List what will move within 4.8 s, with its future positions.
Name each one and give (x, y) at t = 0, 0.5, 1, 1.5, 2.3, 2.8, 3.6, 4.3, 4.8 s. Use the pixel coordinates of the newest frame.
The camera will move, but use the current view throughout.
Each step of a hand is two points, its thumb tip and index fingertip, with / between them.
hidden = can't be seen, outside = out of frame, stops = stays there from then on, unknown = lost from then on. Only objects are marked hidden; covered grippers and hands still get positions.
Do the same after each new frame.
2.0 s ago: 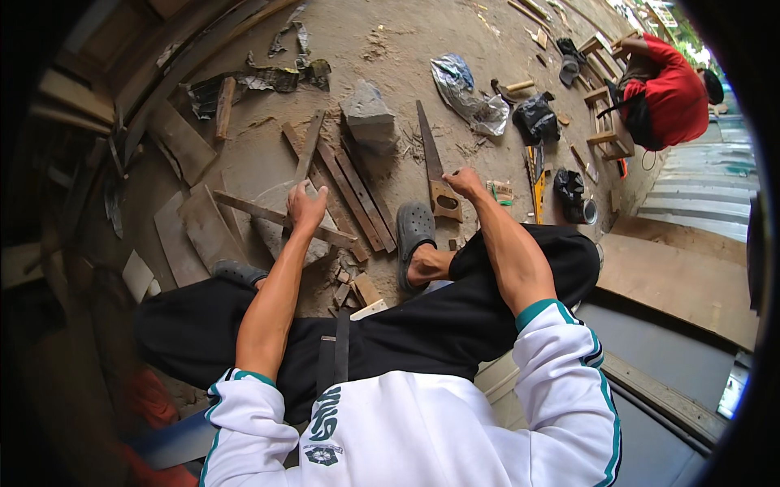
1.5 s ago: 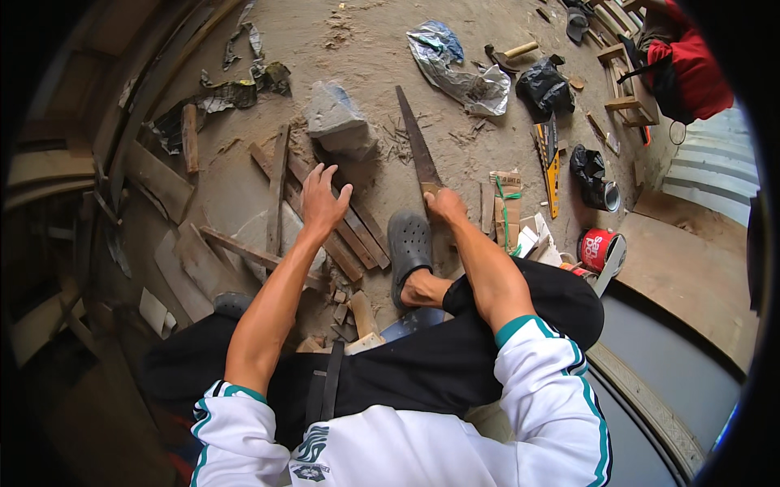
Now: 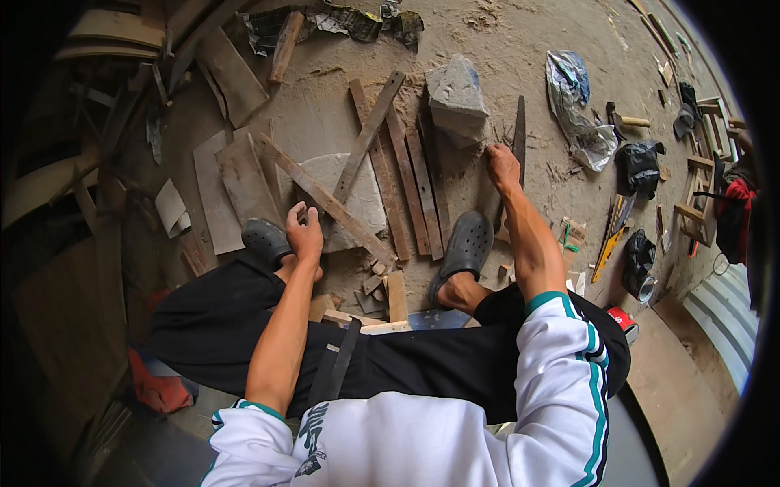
brown wooden slat: (328, 201) (328, 201) (328, 201) (328, 201) (310, 196) (322, 189) (333, 168) (336, 157) (335, 165)
small metal nail: (490, 147) (491, 155) (405, 183) (308, 241) hidden hidden hidden hidden hidden
left hand: (312, 208)/(304, 203) (319, 201)/(310, 196) (345, 180)/(353, 181) (298, 253)/(315, 242) (321, 202)/(314, 195) (343, 220)/(334, 201) (348, 213)/(336, 193) (339, 223)/(333, 220) (330, 217)/(332, 215)
right hand: (492, 156)/(489, 149) (487, 157)/(487, 154) (419, 176)/(408, 166) (315, 241)/(311, 227) (356, 222)/(370, 195) (373, 231)/(372, 208) (383, 216)/(388, 193) (389, 215)/(391, 200) (385, 219)/(386, 201)

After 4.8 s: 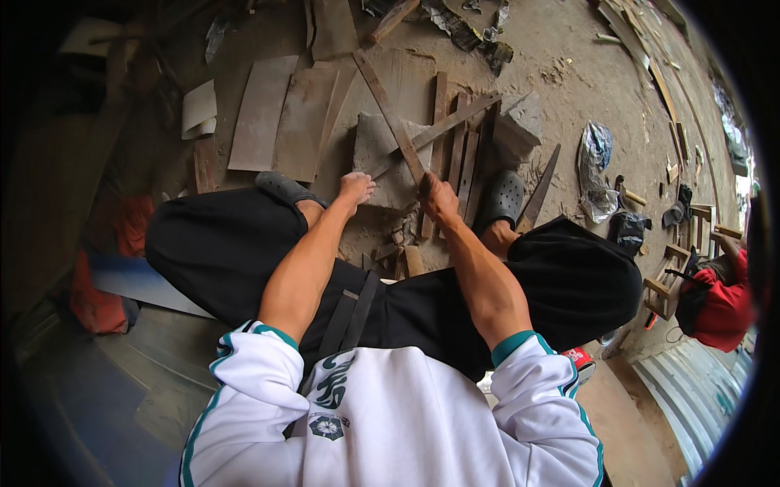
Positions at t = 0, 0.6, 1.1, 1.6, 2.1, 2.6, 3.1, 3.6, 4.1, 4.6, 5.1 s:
left hand: (370, 175)/(367, 176) (367, 176)/(365, 175) (362, 176)/(363, 180) (377, 172)/(379, 155) (373, 175)/(381, 156) (386, 156)/(395, 140) (410, 167)/(401, 151) (410, 164)/(397, 136) (410, 163)/(393, 131) (410, 165)/(393, 132) (393, 171)/(390, 155)
right hand: (421, 194)/(427, 180) (422, 196)/(425, 173) (419, 197)/(424, 178) (421, 196)/(425, 181) (422, 195)/(426, 183) (424, 194)/(427, 180) (428, 174)/(437, 160) (419, 149)/(418, 148) (411, 148)/(412, 147) stops

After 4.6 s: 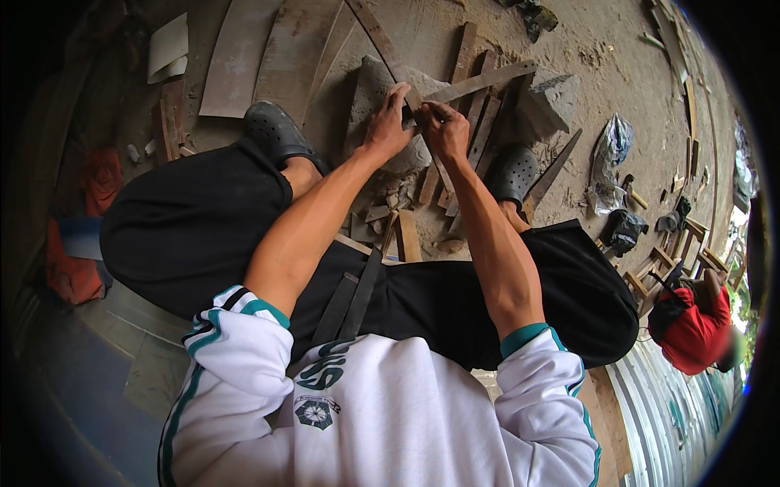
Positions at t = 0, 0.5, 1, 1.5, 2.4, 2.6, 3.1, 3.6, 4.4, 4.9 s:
claw hammer with wooden handle: (635, 196) (635, 196) (635, 196) (635, 196) (635, 196) (635, 196) (623, 200) (635, 214) (481, 170) (495, 160)
small metal nail: hidden hidden (419, 105) (413, 107) (403, 105) (389, 111) (390, 111) (403, 109) (411, 95) (409, 99)
left hand: (421, 126)/(407, 85) (399, 128)/(398, 109) (421, 110)/(421, 99) (420, 108)/(420, 103) (413, 104)/(410, 100) (400, 106)/(396, 102) (401, 108)/(396, 103) (416, 107)/(411, 102) (424, 103)/(414, 99) (424, 102)/(412, 98)
right hand: (425, 108)/(427, 104) (422, 112)/(425, 107) (423, 116)/(425, 98) (438, 123)/(440, 98) (595, 206)/(595, 207) (611, 196)/(613, 195) (608, 194)/(609, 197) (611, 203)/(612, 203) (471, 132)/(473, 142) (461, 145)/(483, 135)

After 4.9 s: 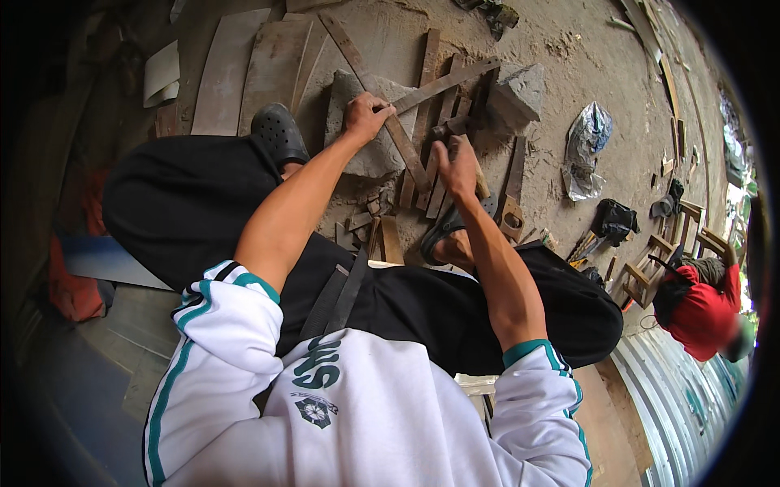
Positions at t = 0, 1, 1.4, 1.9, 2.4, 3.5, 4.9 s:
right hand: (435, 146)/(456, 135) (412, 160)/(410, 128) (414, 156)/(410, 127) (409, 160)/(407, 128) (412, 158)/(408, 128) (401, 157)/(406, 130) (415, 167)/(426, 143)

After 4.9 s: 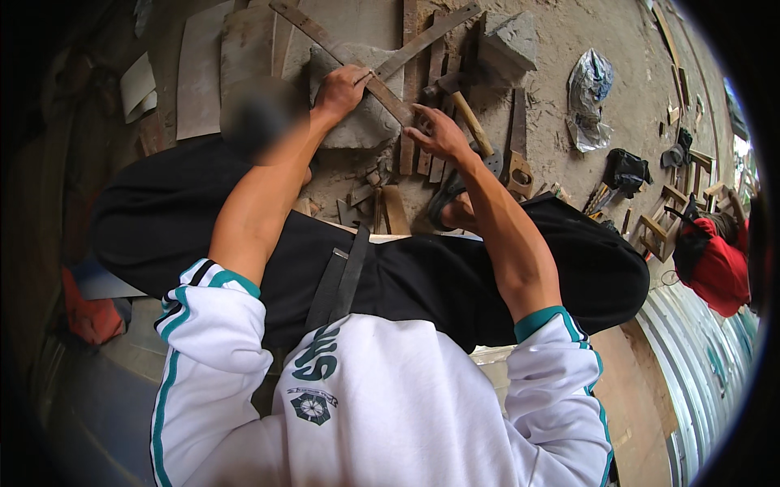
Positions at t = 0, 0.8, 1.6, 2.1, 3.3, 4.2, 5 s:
claw hammer with wooden handle: (468, 116) (460, 106) (396, 99) (398, 96) (402, 92) (412, 112) (417, 100)
left hand: (369, 77)/(369, 70) (368, 80)/(370, 73) (369, 82)/(375, 74) (369, 83)/(377, 75) (372, 77)/(376, 69) (363, 40)/(331, 48) (360, 38)/(333, 52)
right hand: (410, 131)/(418, 105) (449, 110)/(453, 110) (390, 112)/(402, 108) (391, 106)/(401, 103) (396, 103)/(408, 112) (402, 125)/(415, 130) (404, 112)/(418, 120)

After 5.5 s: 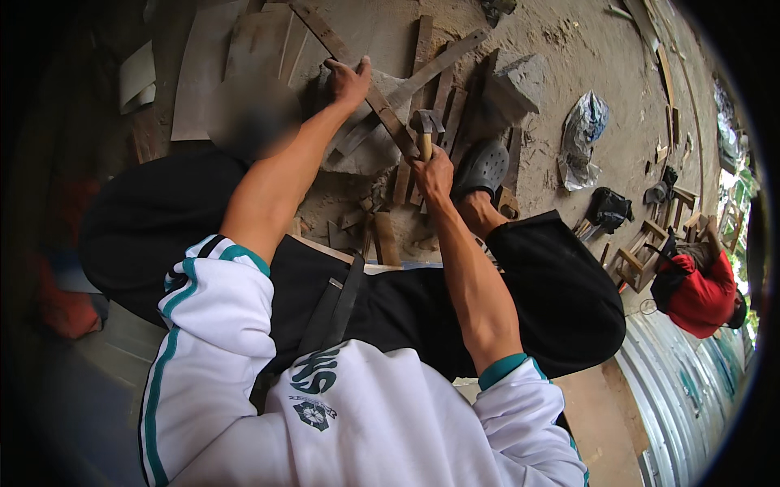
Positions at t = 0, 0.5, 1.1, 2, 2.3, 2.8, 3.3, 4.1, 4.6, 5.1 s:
claw hammer with wooden handle: (425, 142) (419, 140) (434, 138) (407, 136) (419, 130) (403, 150) (408, 155) (428, 128) (421, 135) (426, 123)
left hand: (369, 59)/(322, 60) (362, 62)/(317, 58) (359, 67)/(329, 75) stops
right hand: (411, 155)/(425, 152) (412, 158)/(421, 153) (413, 144)/(427, 152) (396, 139)/(403, 143) (392, 128)/(402, 131) (392, 147)/(400, 144) (401, 158)/(415, 154) (414, 135)/(424, 134) (407, 147)/(413, 147) (410, 136)/(416, 137)

